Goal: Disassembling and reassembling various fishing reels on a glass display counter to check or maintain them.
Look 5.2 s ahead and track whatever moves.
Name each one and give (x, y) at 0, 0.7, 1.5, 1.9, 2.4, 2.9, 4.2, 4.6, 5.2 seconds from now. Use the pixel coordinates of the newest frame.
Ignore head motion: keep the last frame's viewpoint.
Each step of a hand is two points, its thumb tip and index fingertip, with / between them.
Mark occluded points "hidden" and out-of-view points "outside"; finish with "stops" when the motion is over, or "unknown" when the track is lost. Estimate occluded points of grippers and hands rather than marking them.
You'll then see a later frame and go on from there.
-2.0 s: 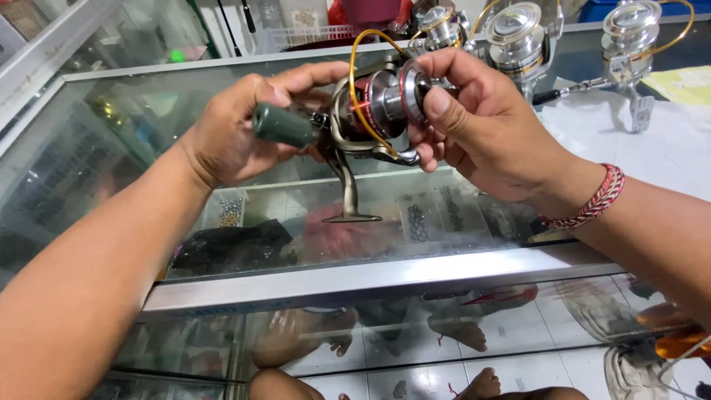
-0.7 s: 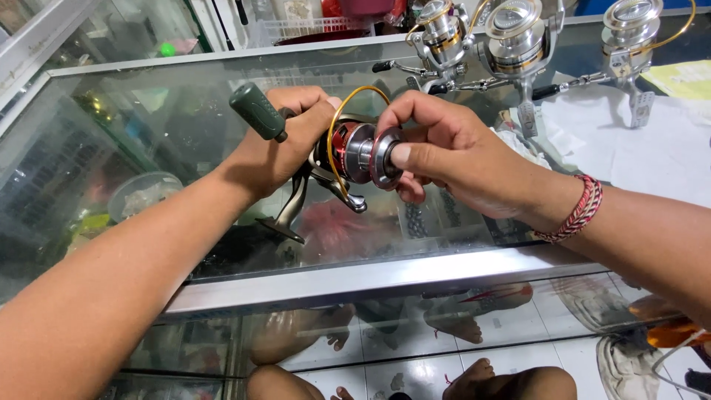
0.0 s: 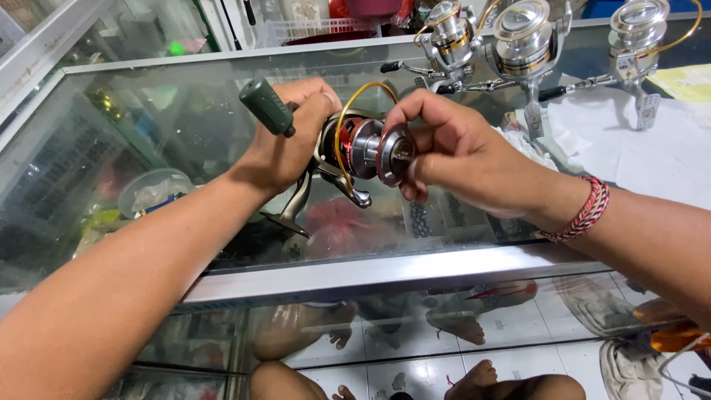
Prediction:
red and silver spool: (372, 149) (374, 149) (372, 146) (375, 149) (373, 148) (375, 148) (368, 143) (360, 137) (361, 146)
dark round drag knob: (403, 154) (408, 156) (405, 152) (404, 157) (406, 155) (408, 154) (401, 149) (392, 145) (393, 156)
left hand: (333, 93)/(327, 131) (334, 97)/(328, 131) (334, 94)/(325, 128) (329, 97)/(329, 130) (328, 94)/(325, 128) (328, 95)/(325, 126) (319, 94)/(322, 127) (310, 86)/(317, 118) (319, 97)/(301, 128)
right hand: (405, 169)/(389, 139) (406, 135)/(395, 138) (405, 183)/(391, 136) (402, 152)/(394, 139) (406, 143)/(395, 137) (406, 146)/(397, 136) (406, 126)/(398, 125) (399, 152)/(408, 136) (416, 145)/(405, 157)

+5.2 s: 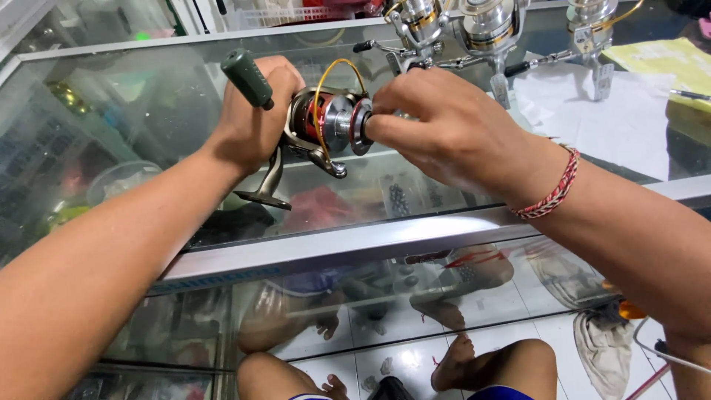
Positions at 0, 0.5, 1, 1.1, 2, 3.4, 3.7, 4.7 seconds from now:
bronze fishing reel with green handle: (293, 120) (290, 126) (292, 129) (293, 130) (293, 130) (294, 127) (267, 98) (285, 109)
red and silver spool: (338, 122) (338, 128) (337, 130) (338, 131) (335, 131) (337, 130) (373, 64) (376, 111)
dark round drag knob: (368, 127) (367, 133) (367, 138) (367, 140) hidden (379, 165) stops
crumpled white tissue: (491, 109) (491, 109) (491, 109) (491, 109) (491, 109) (491, 109) (491, 109) (447, 133)
left hand: (292, 72)/(276, 104) (295, 74)/(281, 108) (296, 86)/(289, 113) (298, 87)/(285, 110) (297, 81)/(290, 112) (294, 78)/(286, 107) (257, 55)/(251, 75) (274, 53)/(279, 96)
right hand: (390, 115)/(380, 126) (377, 123)/(388, 137) (378, 132)/(385, 140) (379, 133)/(388, 141) (371, 138)/(366, 150) (360, 165)/(349, 122) (388, 82)/(380, 41) (458, 142)/(443, 134)

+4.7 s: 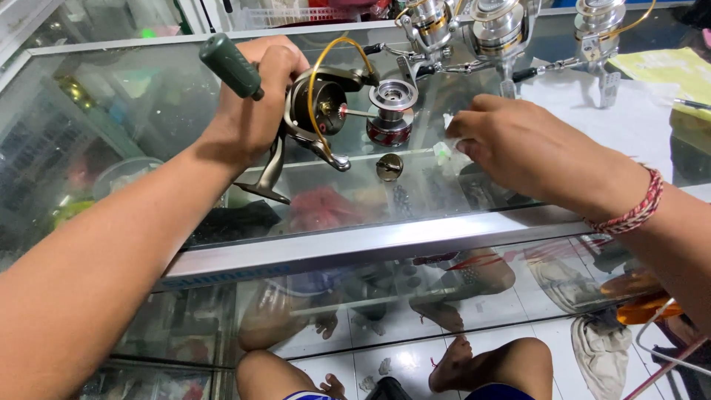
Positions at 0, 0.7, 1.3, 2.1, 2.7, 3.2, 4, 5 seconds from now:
bronze fishing reel with green handle: (298, 109) (317, 121) (314, 117) (308, 105) (315, 116) (313, 112) (305, 110) (305, 104)
crumpled white tissue: (455, 136) (374, 124) (399, 132) (432, 68) hidden hidden (450, 129) (439, 151)
left hand: (289, 54)/(292, 95) (304, 66)/(281, 96) (302, 64)/(285, 99) (293, 56)/(266, 81) (302, 61)/(277, 90) (302, 51)/(287, 91) (300, 46)/(286, 90) (295, 45)/(264, 81)
right hand: (465, 145)/(450, 137) (404, 141)/(372, 132) (423, 131)/(371, 118) (421, 81)/(418, 73) (443, 55)/(444, 91) (434, 69)/(424, 57) (475, 127)/(446, 138) (440, 114)/(421, 113)

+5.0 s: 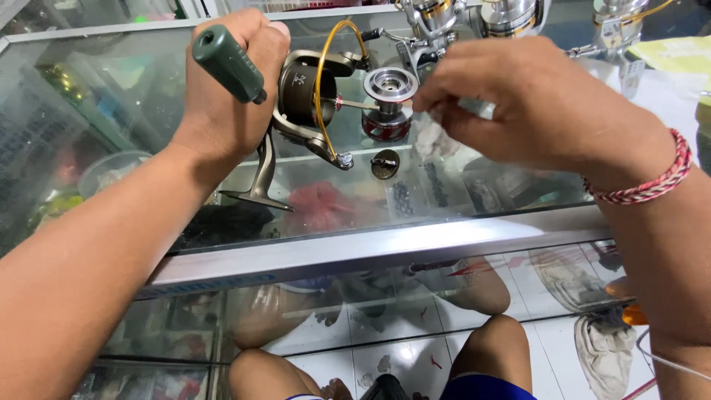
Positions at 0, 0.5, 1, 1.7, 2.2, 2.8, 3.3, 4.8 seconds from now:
bronze fishing reel with green handle: (289, 98) (287, 92) (322, 112) (310, 118) (285, 95) (304, 76) (304, 77) (316, 94)
red and silver spool: (388, 103) (388, 103) (388, 103) (388, 103) (387, 108) (418, 41) (412, 40) (395, 78)
left hand: (277, 30)/(241, 71) (274, 10)/(254, 64) (333, 46)/(303, 78) (321, 56)/(334, 90) (273, 45)/(229, 75) (282, 42)/(255, 70) (279, 34)/(287, 52) (305, 47)/(273, 55)
right hand: (441, 110)/(419, 109) (405, 104)/(412, 94) (394, 112)/(410, 120) (410, 117)/(406, 113) (382, 108)/(369, 62) (439, 4)/(451, 21) (426, 16)/(411, 38) (403, 40)/(383, 43)

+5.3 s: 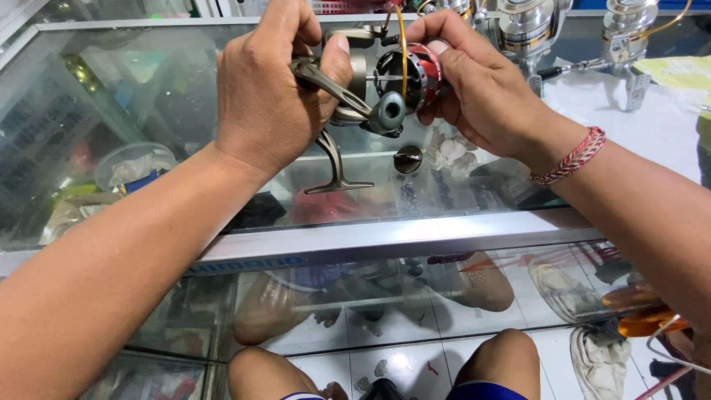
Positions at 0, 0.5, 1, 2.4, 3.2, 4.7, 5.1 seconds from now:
bronze fishing reel with green handle: (342, 84) (345, 87) (323, 90) (307, 104) (329, 112) (329, 116) (338, 113)
red and silver spool: (409, 78) (409, 76) (395, 82) (354, 100) (369, 108) (370, 110) (377, 107)
dark round drag knob: (408, 159) (408, 159) (408, 159) (409, 159) (402, 103) (404, 115) (408, 109)
left hand: (341, 46)/(310, 52) (341, 44)/(310, 56) (317, 44)/(278, 75) (313, 56)/(281, 79) (347, 115)/(351, 73) (321, 95)/(348, 102) (335, 86)/(361, 103)
right hand: (429, 43)/(407, 47) (428, 63)/(419, 50) (415, 126)/(407, 47) (411, 180)/(396, 164) (403, 105)/(410, 90) (417, 133)/(417, 110) (412, 124)/(420, 106)

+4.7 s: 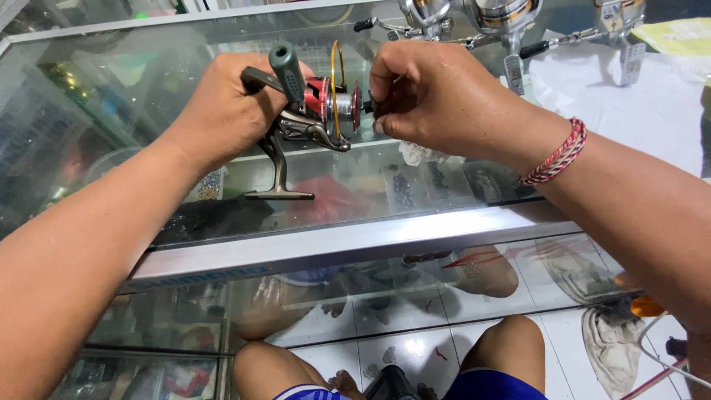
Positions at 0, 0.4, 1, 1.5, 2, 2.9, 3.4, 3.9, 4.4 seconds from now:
bronze fishing reel with green handle: (291, 113) (298, 110) (287, 102) (288, 103) (293, 108) (298, 105) (298, 99) (292, 100) (289, 98)
red and silver spool: (336, 103) (339, 101) (334, 87) (336, 90) (337, 94) (345, 86) (346, 82) (341, 83) (341, 81)
dark round drag knob: (372, 107) (372, 99) (377, 74) (375, 85) (367, 91) (386, 89) stops
left hand: (280, 92)/(311, 97) (291, 81)/(322, 98) (282, 61)/(317, 92) (282, 63)/(314, 80) (281, 81)/(310, 96) (293, 71)/(316, 77) (287, 64)/(322, 71) (292, 42)/(317, 82) (285, 39)/(321, 57)
right hand: (387, 125)/(383, 101) (377, 117)/(382, 98) (393, 93)/(390, 80) (393, 106)/(393, 89) (381, 102)/(379, 87) (402, 77)/(390, 71) (404, 61)/(403, 72) (412, 74)/(412, 92) (408, 88)/(409, 70)

